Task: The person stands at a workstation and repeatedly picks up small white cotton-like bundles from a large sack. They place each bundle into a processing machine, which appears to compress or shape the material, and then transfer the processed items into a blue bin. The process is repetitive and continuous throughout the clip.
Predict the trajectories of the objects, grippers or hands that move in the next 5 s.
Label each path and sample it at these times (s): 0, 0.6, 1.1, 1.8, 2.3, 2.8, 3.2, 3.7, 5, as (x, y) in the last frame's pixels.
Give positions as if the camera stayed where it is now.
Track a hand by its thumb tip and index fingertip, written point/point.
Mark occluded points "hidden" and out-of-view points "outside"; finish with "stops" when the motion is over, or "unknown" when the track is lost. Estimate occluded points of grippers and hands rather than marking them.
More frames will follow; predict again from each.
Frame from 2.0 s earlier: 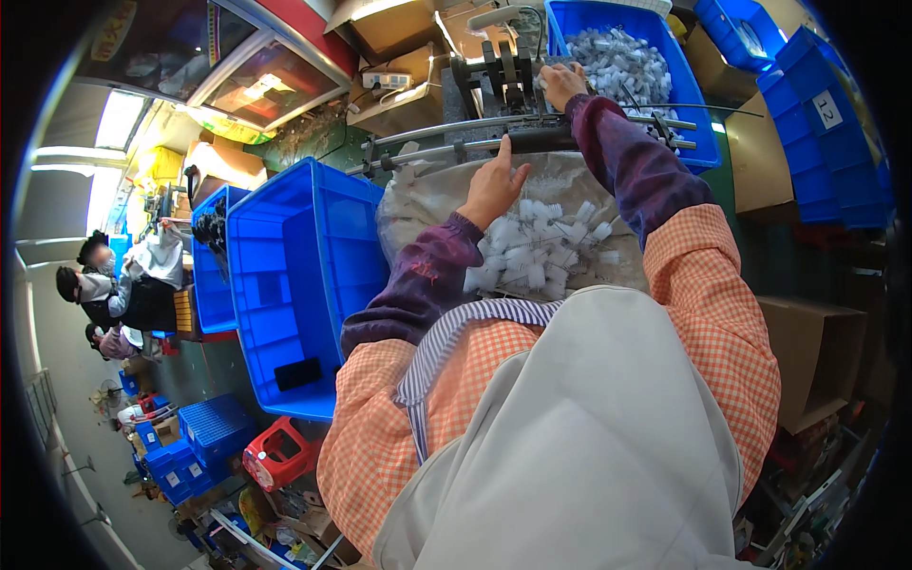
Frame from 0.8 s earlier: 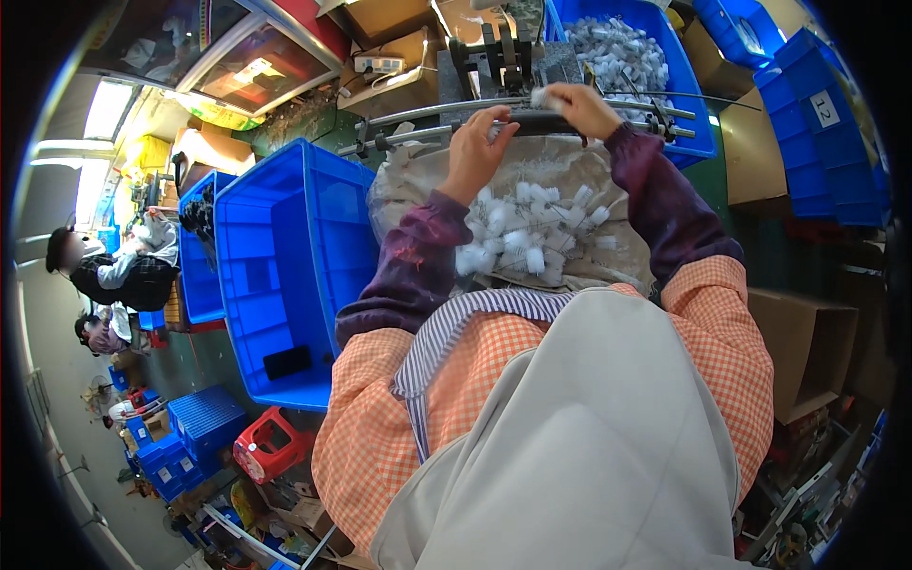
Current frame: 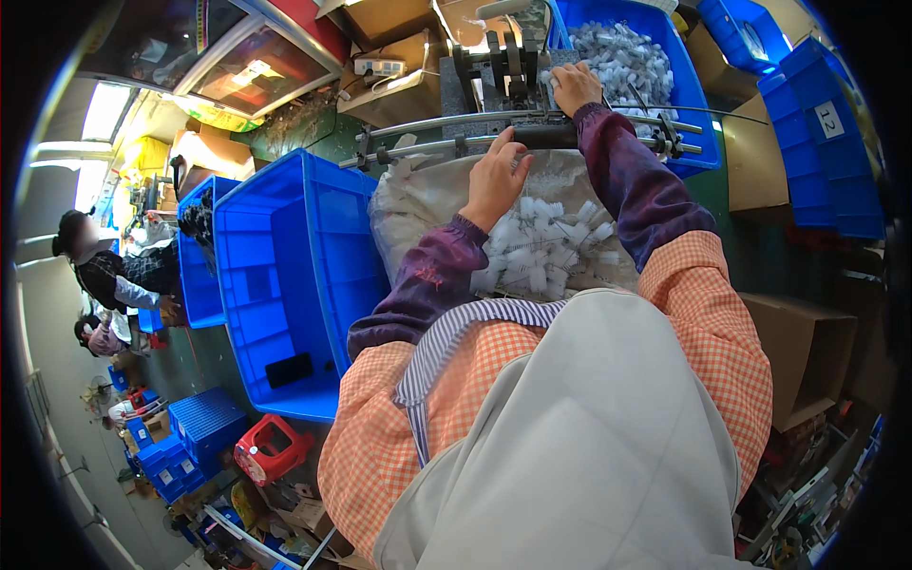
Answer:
small white bristle brush: hidden hidden hidden hidden hidden hidden (510, 168) (550, 150) (546, 75)
left hand: (529, 159)/(522, 151) (527, 159)/(520, 153) (526, 161)/(520, 156) (526, 162)/(520, 157) (507, 163)/(508, 168) (496, 164)/(500, 164) (509, 157)/(511, 154) (531, 148)/(531, 139) (501, 236)/(498, 228)
right hand: (554, 81)/(553, 75) (555, 75)/(557, 72) (549, 73)/(555, 72) (551, 75)/(549, 70) (550, 88)/(559, 82) (549, 87)/(553, 82) (589, 71)/(584, 68) (561, 139)/(550, 128) (553, 76)/(554, 70)

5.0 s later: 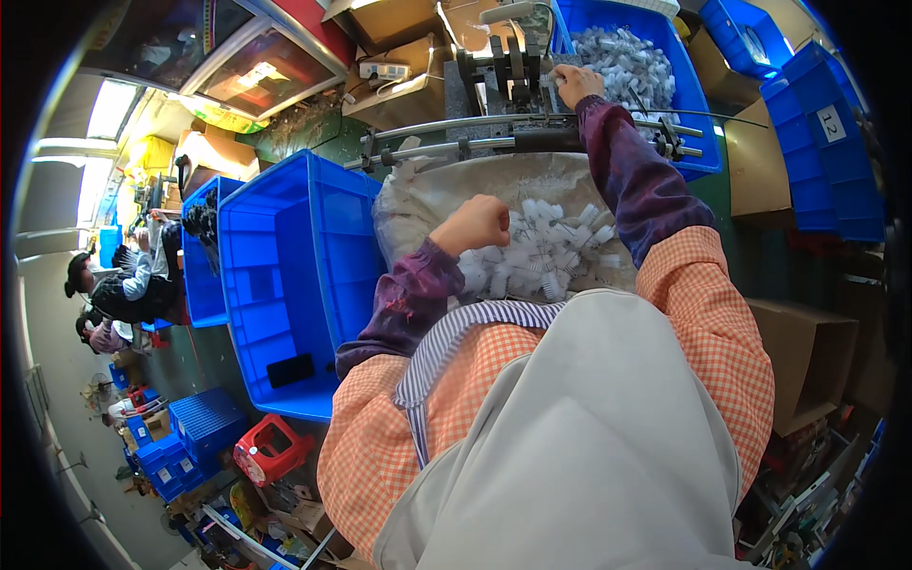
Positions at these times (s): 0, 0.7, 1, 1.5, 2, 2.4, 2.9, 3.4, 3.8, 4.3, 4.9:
small white bristle brush: (549, 80) (513, 81) (546, 81) hidden hidden hidden hidden hidden hidden hidden hidden
small white bristle brush: hidden hidden (495, 191) (529, 183) (559, 92) (548, 81) (547, 79) (546, 82) (518, 83) (578, 70) hidden
small white bristle brush: hidden hidden hidden hidden hidden hidden hidden hidden (513, 187) (528, 175) (557, 85)
left hand: (503, 238)/(500, 230) (494, 197)/(490, 188) (484, 184)/(489, 179) (518, 175)/(524, 171) (525, 201)/(517, 176) (512, 211)/(511, 201) (513, 198)/(508, 190) (506, 189)/(510, 177) (508, 183)/(510, 170) (522, 173)/(520, 157) (515, 219)/(508, 202)
right hand: (556, 80)/(556, 74) (527, 89)/(535, 85) (561, 92)/(565, 86) (624, 77)/(625, 76) (562, 99)/(559, 93) (557, 82)/(554, 78) (552, 83)/(550, 77) (555, 91)/(563, 84) (535, 91)/(541, 85) (606, 77)/(605, 73) (562, 89)/(558, 84)

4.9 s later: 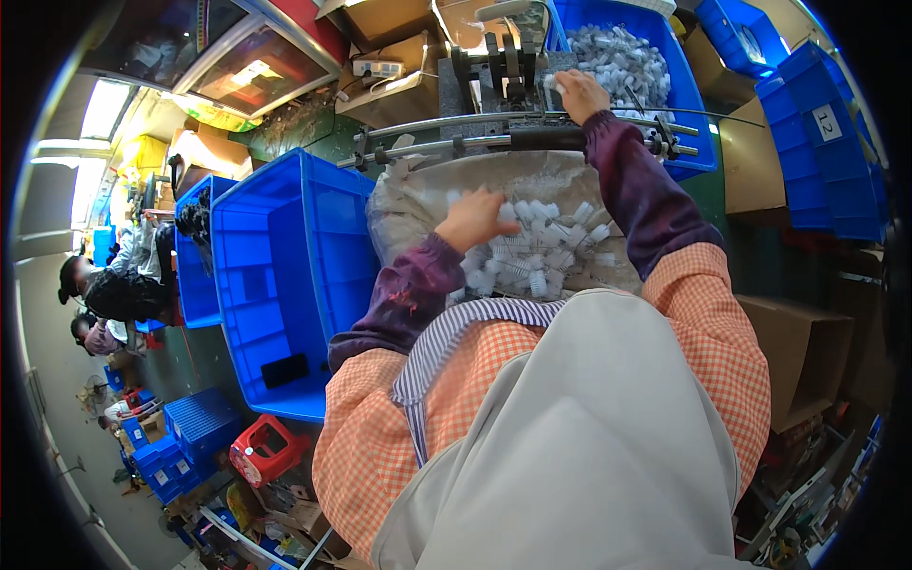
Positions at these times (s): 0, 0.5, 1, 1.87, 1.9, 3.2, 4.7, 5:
small white bristle brush: (551, 83) (540, 79) (539, 79) (531, 79) (536, 79) hidden hidden hidden
small white bristle brush: hidden hidden hidden (494, 177) (495, 176) (541, 79) (547, 78) hidden
left hand: (509, 217)/(502, 200) (500, 216)/(497, 209) (493, 195)/(495, 186) (496, 182)/(494, 169) (497, 181)/(496, 168) (494, 194)/(493, 194) (490, 229)/(489, 204) (494, 217)/(496, 195)
right hand: (557, 87)/(553, 82) (552, 81)/(548, 75) (550, 81)/(549, 75) (544, 87)/(547, 82) (550, 87)/(552, 82) (550, 82)/(548, 78) (575, 80)/(572, 77) (629, 80)/(631, 74)

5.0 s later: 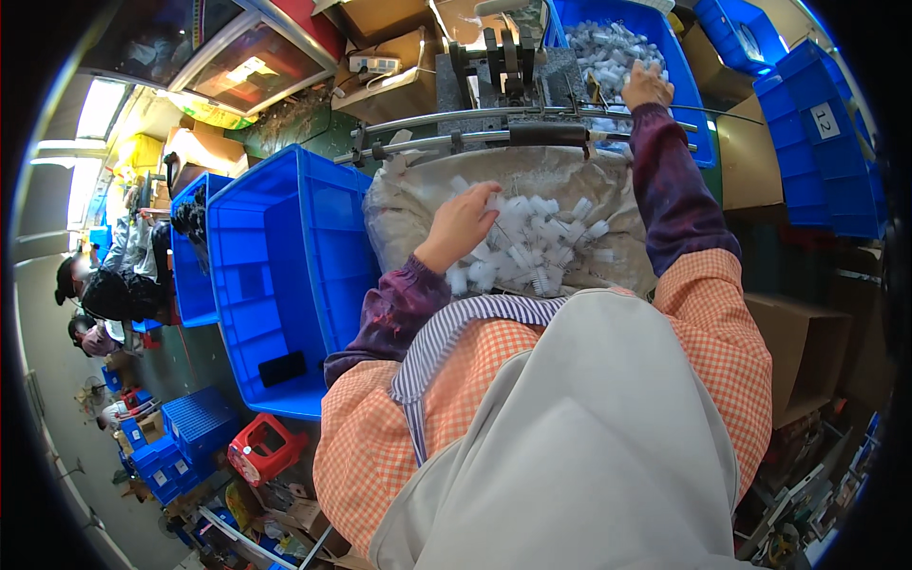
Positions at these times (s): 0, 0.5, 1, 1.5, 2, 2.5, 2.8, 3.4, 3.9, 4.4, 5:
small white bristle brush: (494, 202) (551, 157) (557, 93) (540, 74) (543, 73) (515, 74) (526, 75) hidden hidden hidden hidden
small white bristle brush: hidden hidden hidden hidden hidden hidden (520, 194) (544, 156) (549, 75) (542, 76) (541, 73)
left hand: (494, 212)/(496, 190) (515, 197)/(516, 174) (535, 237)/(520, 208) (528, 264)/(529, 232) (522, 227)/(514, 211) (526, 214)/(529, 189) (520, 202)/(514, 179) (543, 165)/(541, 147) (527, 176)/(527, 167) (521, 169)/(522, 162) (521, 166)/(521, 161)
right hand: (630, 77)/(633, 71) (546, 157)/(537, 146) (563, 101)/(557, 94) (553, 77)/(549, 72) (552, 77)/(554, 69) (527, 82)/(535, 78) (542, 83)/(546, 78) (605, 101)/(603, 82) (560, 79)/(556, 75) (551, 78)/(550, 74) (550, 75)/(548, 70)

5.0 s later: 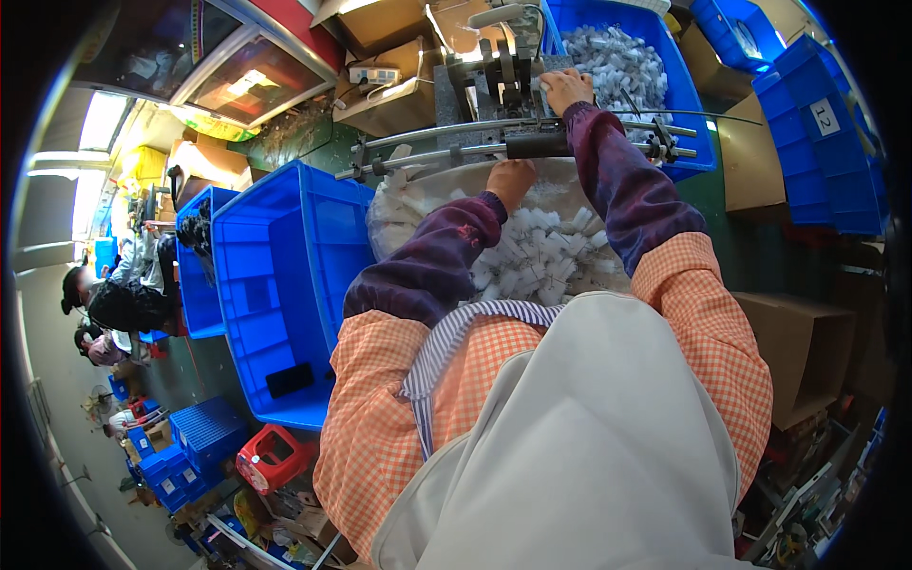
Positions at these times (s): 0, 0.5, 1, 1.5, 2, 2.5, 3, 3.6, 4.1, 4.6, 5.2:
small white bristle brush: (537, 83) (518, 84) (544, 84) hidden hidden hidden hidden hidden hidden hidden hidden
small white bristle brush: hidden hidden hidden (557, 163) (542, 82) (543, 82) (507, 84) (554, 81) hidden hidden hidden
small white bristle brush: hidden hidden hidden hidden hidden hidden hidden (492, 178) (543, 148) (539, 83) (540, 83)
left hand: (521, 177)/(520, 172) (549, 216)/(554, 209) (529, 198)/(539, 185) (547, 165)/(550, 153) (510, 257)/(511, 233) (486, 200)/(479, 187) (476, 189)/(479, 184) (487, 165)/(494, 161) (526, 144)/(528, 138) (479, 211)/(483, 206) (477, 201)/(483, 198)
right hand: (547, 84)/(544, 79) (533, 94)/(540, 87) (562, 89)/(561, 85) (606, 117)/(600, 110) (551, 85)/(549, 80) (552, 86)/(555, 78) (522, 94)/(530, 87) (582, 82)/(581, 77) (545, 150)/(536, 142) (550, 87)/(546, 83) (555, 92)/(563, 85)

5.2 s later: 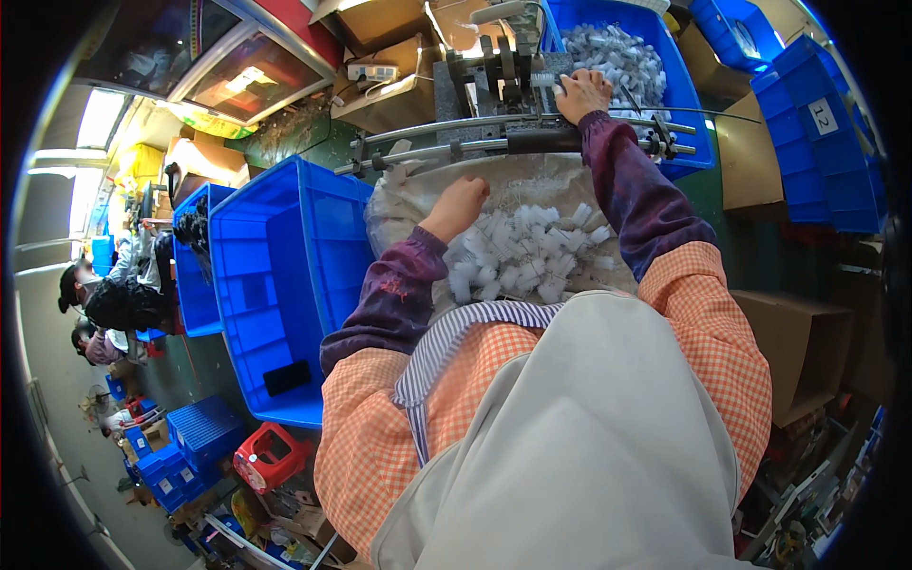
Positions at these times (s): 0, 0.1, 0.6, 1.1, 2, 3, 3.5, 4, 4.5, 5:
small white bristle brush: hidden hidden (482, 182) (538, 166) (539, 81) (509, 79) (547, 80) hidden hidden hidden
small white bristle brush: hidden hidden hidden hidden hidden hidden (499, 200) (519, 186) (555, 93) (539, 82)
left hand: (477, 196)/(483, 193) (481, 193)/(487, 189) (475, 180)/(478, 173) (529, 164)/(532, 153) (501, 234)/(506, 213) (492, 195)/(498, 176) (488, 196)/(502, 189) (506, 179)/(522, 172) (518, 210)/(512, 180) (496, 215)/(501, 199)
right hand: (556, 89)/(564, 82) (550, 90)/(559, 84) (544, 89)/(548, 85) (645, 85)/(646, 82) (546, 82)/(543, 76) (527, 90)/(532, 83) (562, 86)/(565, 81) (624, 92)/(629, 81) (560, 98)/(558, 93) (550, 85)/(547, 80)

